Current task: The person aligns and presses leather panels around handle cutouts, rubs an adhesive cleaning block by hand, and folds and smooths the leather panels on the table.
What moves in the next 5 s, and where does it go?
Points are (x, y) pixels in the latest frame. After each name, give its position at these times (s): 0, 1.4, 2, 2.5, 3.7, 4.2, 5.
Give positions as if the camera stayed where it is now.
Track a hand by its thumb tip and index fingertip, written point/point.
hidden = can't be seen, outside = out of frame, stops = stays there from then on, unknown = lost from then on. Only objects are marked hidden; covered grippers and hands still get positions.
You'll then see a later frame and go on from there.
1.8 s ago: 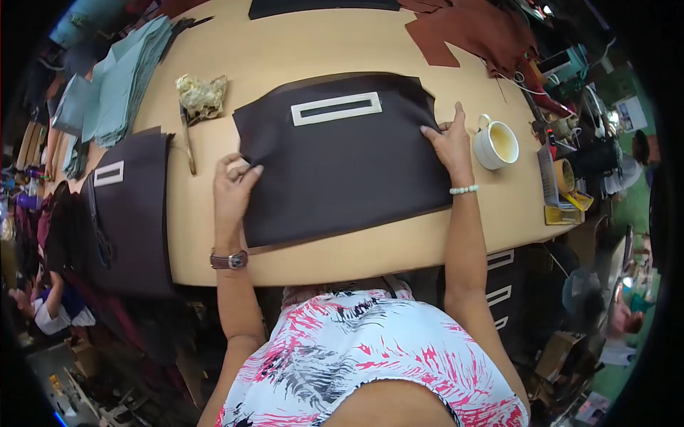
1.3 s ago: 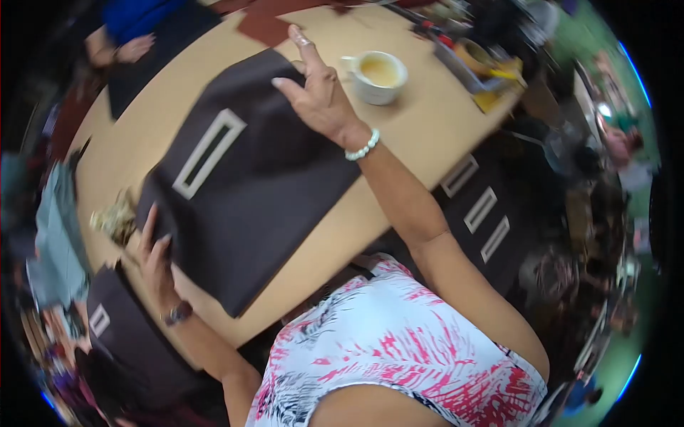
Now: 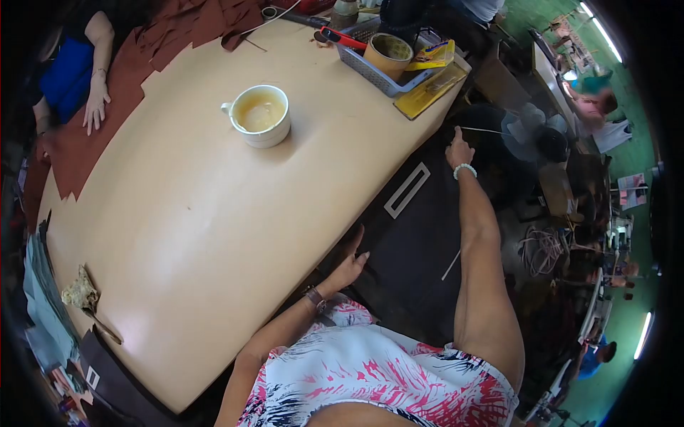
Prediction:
dark brown leather panel with white rectangular frame: (419, 235) (281, 364) stops
dark brown leather panel with white rectangular frame: (120, 395) (122, 408) (128, 417) (131, 416) (189, 319) (209, 323) (216, 291)
left hand: (367, 254)/(360, 223) (129, 381)/(117, 386) (119, 398)/(121, 395) (112, 411)/(107, 415) (169, 308)/(141, 290) (186, 337)/(167, 328) (198, 310)/(160, 288)
right hand: (450, 149)/(457, 126) (170, 303)/(146, 285) (127, 398)/(104, 395) (105, 389)/(79, 359) (247, 228)/(272, 166) (281, 218)/(289, 165) (243, 145)/(265, 110)

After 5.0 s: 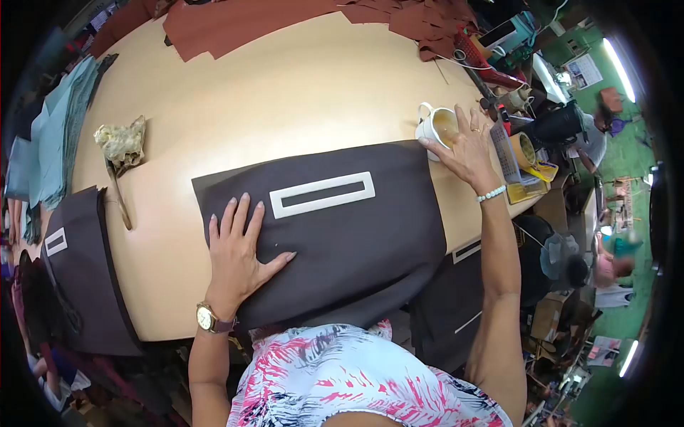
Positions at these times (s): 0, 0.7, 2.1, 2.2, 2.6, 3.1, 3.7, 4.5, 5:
dark brown leather panel with white rectangular frame: (331, 246) (324, 257) (316, 255) (316, 255) (313, 260) (306, 263) (323, 255) (311, 251) (247, 61)
left hand: (286, 252)/(258, 205) (271, 237)/(257, 192) (274, 239)/(254, 193) (275, 239)/(254, 192) (273, 243)/(252, 192) (273, 255)/(236, 176) (264, 254)/(229, 200) (182, 238)/(168, 214) unknown
right hand: (424, 145)/(445, 133) (416, 198)/(395, 173) (380, 205)/(364, 170) (377, 208)/(359, 173) (334, 217)/(317, 183) (289, 233)/(270, 196) (422, 235)/(443, 206) (441, 196)/(465, 164) outside

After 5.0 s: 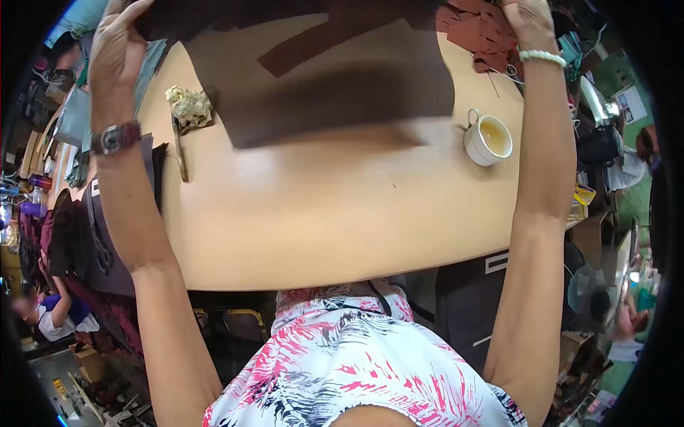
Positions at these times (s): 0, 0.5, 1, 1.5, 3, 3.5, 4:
dark brown leather panel with white rectangular frame: (321, 48) (341, 138) (346, 194) (342, 153) (347, 161) (346, 156) (349, 213)
left hand: outside (237, 186)/(240, 163) (257, 197)/(263, 177) (250, 122)/(254, 105) (276, 241)/(267, 210) (246, 223)/(256, 203) (292, 251)/(294, 229)
right hand: outside (460, 164)/(485, 134) (455, 183)/(479, 145) (429, 100)/(448, 64) (442, 214)/(471, 190) (448, 192)/(483, 170) (452, 213)/(489, 191)

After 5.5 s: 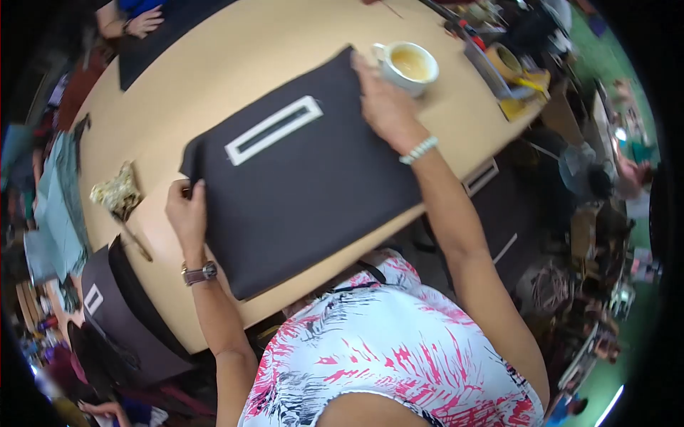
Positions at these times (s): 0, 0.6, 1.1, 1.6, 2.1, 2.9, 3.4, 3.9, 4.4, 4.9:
dark brown leather panel with white rectangular frame: (305, 181) (458, 245) (493, 257) (480, 246) (492, 258) stops
dark brown leather panel with white rectangular frame: (130, 326) (130, 326) (130, 326) (130, 326) (130, 326) (121, 343) (125, 350) (128, 353) (123, 349) (118, 360)
left hand: (200, 184)/(191, 185) (410, 229)/(431, 208) (458, 262)/(471, 235) (445, 269)/(445, 233) (432, 271)/(430, 204) (131, 296)/(123, 298) (121, 309)/(122, 303) (135, 300)/(127, 303) (125, 310)/(127, 307) (124, 313)/(127, 310)
right hand: (371, 96)/(361, 56) (531, 229)/(550, 212) (553, 223)/(566, 206) (523, 193)/(536, 180) (457, 136)/(510, 120) (239, 217)/(217, 181) (121, 313)/(90, 299) (115, 282)/(97, 254) (119, 288)/(99, 257) (114, 324)/(92, 282)

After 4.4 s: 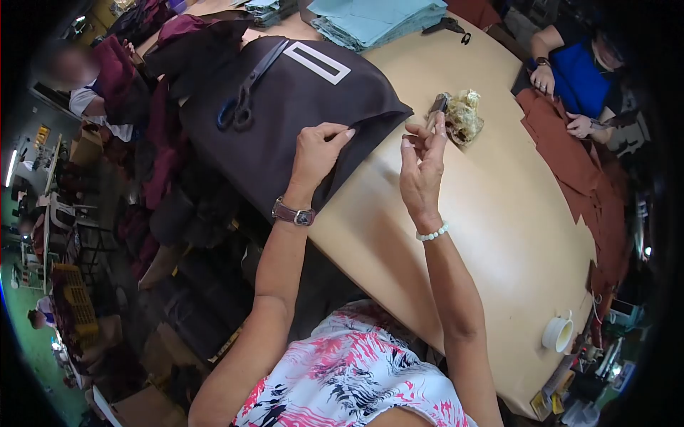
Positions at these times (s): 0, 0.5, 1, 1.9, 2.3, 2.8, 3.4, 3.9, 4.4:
dark brown leather panel with white rectangular frame: (289, 123) (283, 120) (308, 136) (475, 309) (484, 343) (485, 334) (483, 328) (476, 334) (475, 329)
large dark scissors: (247, 91) (247, 91) (255, 71) (256, 96) stops
left hand: (349, 131)/(346, 131) (349, 132)/(346, 133) (252, 82)/(247, 70) (473, 289)/(496, 259) (455, 335)/(459, 311) (470, 312)/(502, 277) stops
right hand: (406, 141)/(439, 114) (350, 123)/(407, 95) (380, 119)/(426, 96) (528, 348)/(542, 353) (524, 353)/(552, 356) (554, 343)/(566, 343) (554, 367)/(557, 354) (511, 346)/(523, 320) (506, 340)/(523, 326)

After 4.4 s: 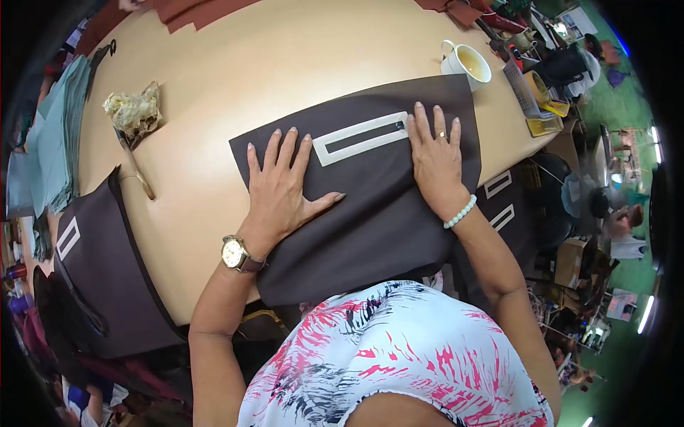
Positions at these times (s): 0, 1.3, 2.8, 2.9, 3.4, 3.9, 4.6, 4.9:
dark brown leather panel with white rectangular frame: (358, 197) (353, 212) (379, 184) (367, 182) outside (303, 74) (334, 147) (337, 137)
left hand: (335, 193)/(305, 138) (334, 197)/(297, 125) (242, 232)/(204, 201) (194, 186)/(169, 157) unknown
right hand: (419, 145)/(412, 115) (355, 165)/(339, 128) (481, 147)/(498, 123) (481, 101)/(493, 79) unknown

